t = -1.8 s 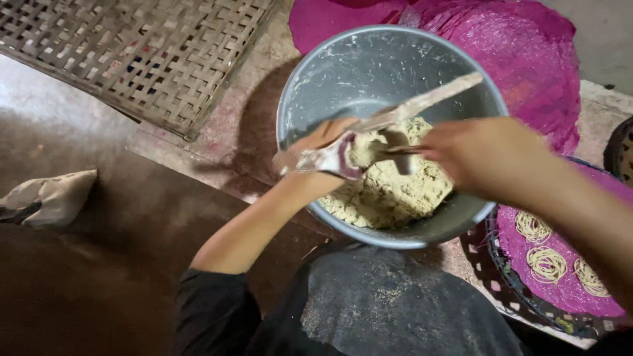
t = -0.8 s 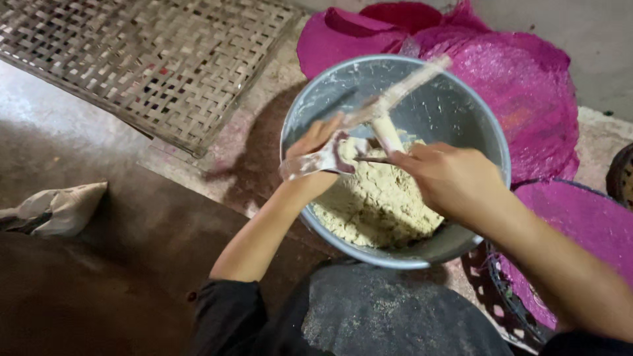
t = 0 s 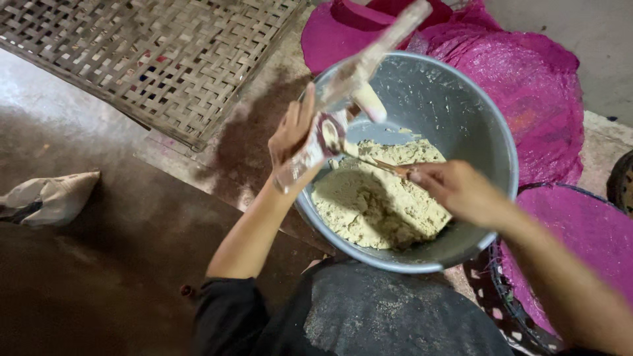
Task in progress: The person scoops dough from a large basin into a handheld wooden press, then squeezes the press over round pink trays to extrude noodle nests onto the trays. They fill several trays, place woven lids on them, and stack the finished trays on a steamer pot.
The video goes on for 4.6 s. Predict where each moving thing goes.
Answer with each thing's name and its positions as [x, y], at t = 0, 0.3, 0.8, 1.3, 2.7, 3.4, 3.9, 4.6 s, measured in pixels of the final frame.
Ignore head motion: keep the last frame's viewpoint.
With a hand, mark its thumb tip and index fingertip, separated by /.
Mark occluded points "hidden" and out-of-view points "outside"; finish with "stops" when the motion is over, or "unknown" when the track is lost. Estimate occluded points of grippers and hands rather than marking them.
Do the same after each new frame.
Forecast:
wooden noodle press: [329, 134] [358, 159] [392, 160] [375, 197] outside [603, 316] [617, 288] [592, 274]
thin wooden spatula: [388, 167] [416, 162] hidden hidden [357, 184] stops
round pink-lined tray: [572, 262] [572, 262] [572, 262] [572, 262] [530, 257] [596, 288] stops
left hand: [326, 127]/[309, 87] [365, 164]/[367, 127] [373, 182]/[386, 177] [379, 198]/[385, 184] [468, 217]/[465, 220] [563, 223]/[593, 225] [581, 210]/[604, 208] [545, 191]/[570, 197]
right hand: [411, 179]/[407, 179] [398, 171]/[392, 160] [462, 141]/[469, 79] [425, 211]/[423, 177] outside outside/[585, 343] outside/[610, 331] [629, 306]/[605, 338]

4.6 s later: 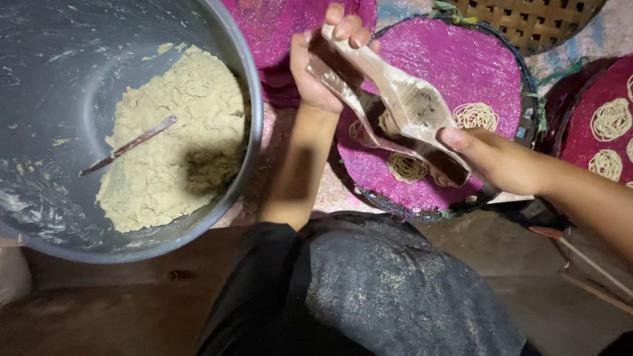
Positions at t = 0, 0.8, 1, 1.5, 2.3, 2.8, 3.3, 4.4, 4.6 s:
wooden noodle press: [404, 114] [421, 85] [438, 77] [483, 93] [430, 43] [416, 25] [428, 19] [542, 97] [559, 120]
left hand: [308, 33]/[333, 26] [342, 77]/[364, 82] [346, 124]/[348, 85] [340, 119]/[349, 117] outside outside outside [398, 88]/[399, 81] [395, 78]/[392, 75]
right hand: [451, 131]/[452, 167] [463, 106]/[467, 135] [484, 105]/[461, 124] [547, 135]/[488, 127] [478, 61]/[457, 105] [458, 44]/[455, 85] [470, 37]/[464, 79] [567, 153]/[507, 119] [574, 182]/[527, 135]

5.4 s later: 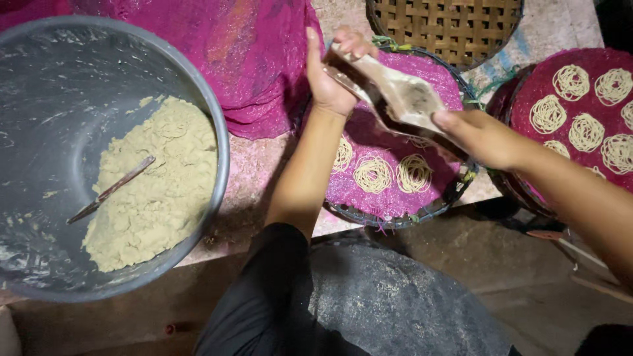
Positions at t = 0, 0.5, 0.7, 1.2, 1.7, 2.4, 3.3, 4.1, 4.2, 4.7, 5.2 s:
wooden noodle press: [405, 102] [398, 89] [402, 100] [407, 86] [420, 81] [391, 43] [394, 29] [278, 129] [243, 210] [41, 216] [38, 187]
left hand: [305, 28]/[336, 42] [298, 18]/[331, 37] [304, 35]/[334, 50] [356, 70]/[375, 89] [334, 65]/[353, 58] outside/[326, 3] [343, 8]/[372, 34] [274, 119]/[265, 96] [246, 166]/[244, 145] [59, 239]/[71, 224] [67, 202]/[64, 198]
right hand: [441, 115]/[444, 145] [432, 102]/[436, 132] [438, 111]/[442, 147] [442, 99]/[445, 131] [453, 102]/[442, 133] [423, 50]/[428, 75] [426, 40]/[428, 64] [358, 162]/[343, 76] [321, 219]/[286, 125] [169, 239]/[168, 203] [12, 191]/outside

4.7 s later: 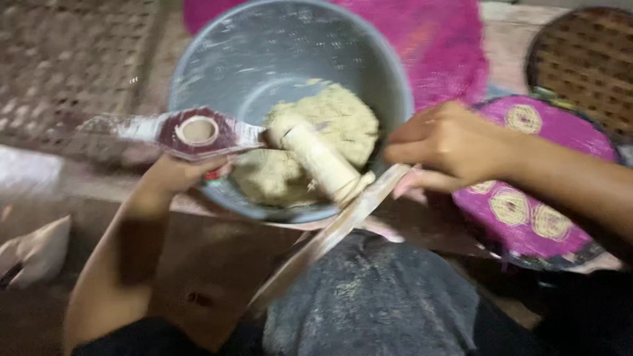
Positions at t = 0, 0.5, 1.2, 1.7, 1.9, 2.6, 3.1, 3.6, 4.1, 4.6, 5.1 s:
wooden noodle press: [252, 143] [242, 122] [210, 116] [195, 128] [194, 129] [191, 119] [232, 124] [229, 121] [232, 118] [206, 98] [216, 86]
thin wooden spatula: hidden hidden hidden [298, 138] [300, 117] [299, 163] [329, 95] [299, 96] [297, 95] [253, 87] [284, 110]
left hand: [218, 172]/[229, 164] [256, 142]/[252, 139] [228, 118]/[196, 87] [217, 122]/[185, 101] [214, 120]/[176, 94] [211, 112]/[186, 94] [257, 133]/[227, 91] [246, 139]/[240, 116] [240, 122]/[230, 88] [222, 91]/[196, 68] [225, 96]/[193, 56]
right hand: [401, 192]/[396, 164] [289, 112]/[267, 55] [238, 136]/[212, 116] [306, 140]/[304, 131] [318, 117]/[319, 118] [302, 170]/[289, 163] [325, 95]/[319, 92] [319, 80]/[310, 70] [324, 79]/[318, 81] [281, 99]/[249, 75] [272, 122]/[258, 99]

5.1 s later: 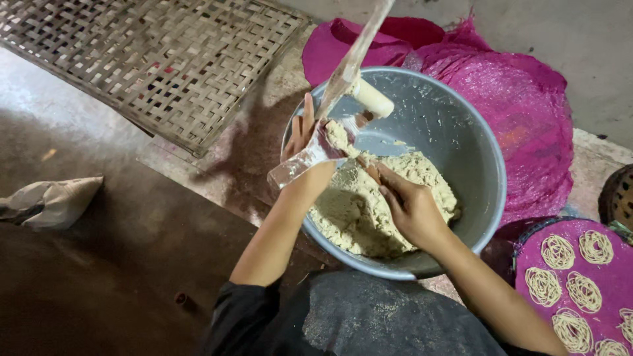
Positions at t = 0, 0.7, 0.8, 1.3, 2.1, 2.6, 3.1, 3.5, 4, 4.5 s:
wooden noodle press: [334, 135] [344, 169] [341, 167] [305, 136] [371, 213] [388, 208] outside outside outside outside
thin wooden spatula: [374, 171] [405, 171] [401, 166] [423, 167] hidden hidden [419, 220] stops
round pink-lined tray: [584, 292] [584, 292] [584, 292] [584, 292] [584, 292] [584, 292] [597, 314] [560, 295] [534, 289] [595, 324]
left hand: [335, 145]/[329, 108] [357, 184]/[359, 154] [355, 184]/[349, 154] [314, 156]/[315, 139] [372, 235]/[382, 209] [387, 225]/[388, 183] [548, 238]/[556, 223] [528, 211]/[539, 212] [465, 240]/[466, 230] [548, 300]/[546, 259]
right hand: [380, 186]/[374, 161] [435, 173]/[441, 180] [445, 169]/[456, 175] [477, 193]/[468, 178] [409, 233]/[416, 204] [429, 284]/[398, 244] outside outside outside outside

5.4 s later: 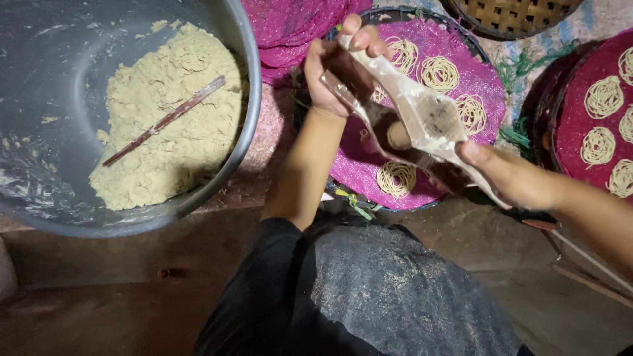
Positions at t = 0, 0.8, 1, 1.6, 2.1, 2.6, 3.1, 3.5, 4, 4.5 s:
wooden noodle press: [415, 124] [429, 105] [422, 103] [476, 113] [526, 136] [475, 123] [437, 128] [419, 129] [423, 118] [418, 105]
noodle nest: hidden [371, 141] [371, 141] [372, 142] [365, 149] [119, 69] stops
left hand: [324, 41]/[348, 35] [337, 12]/[365, 13] [341, 24]/[379, 30] [359, 156]/[362, 129] [354, 161]/[371, 150] [198, 117]/[205, 67] [336, 48]/[364, 35] [313, 57]/[341, 54] [320, 40]/[342, 45] [356, 83]/[373, 96]
right hand: [473, 147]/[453, 151] [472, 124]/[472, 155] [468, 130]/[457, 151] [520, 167]/[481, 141] [557, 200]/[498, 159] [528, 175]/[471, 142] [494, 135]/[460, 165] [464, 146]/[461, 181] [464, 137]/[468, 168] [459, 128]/[444, 122]

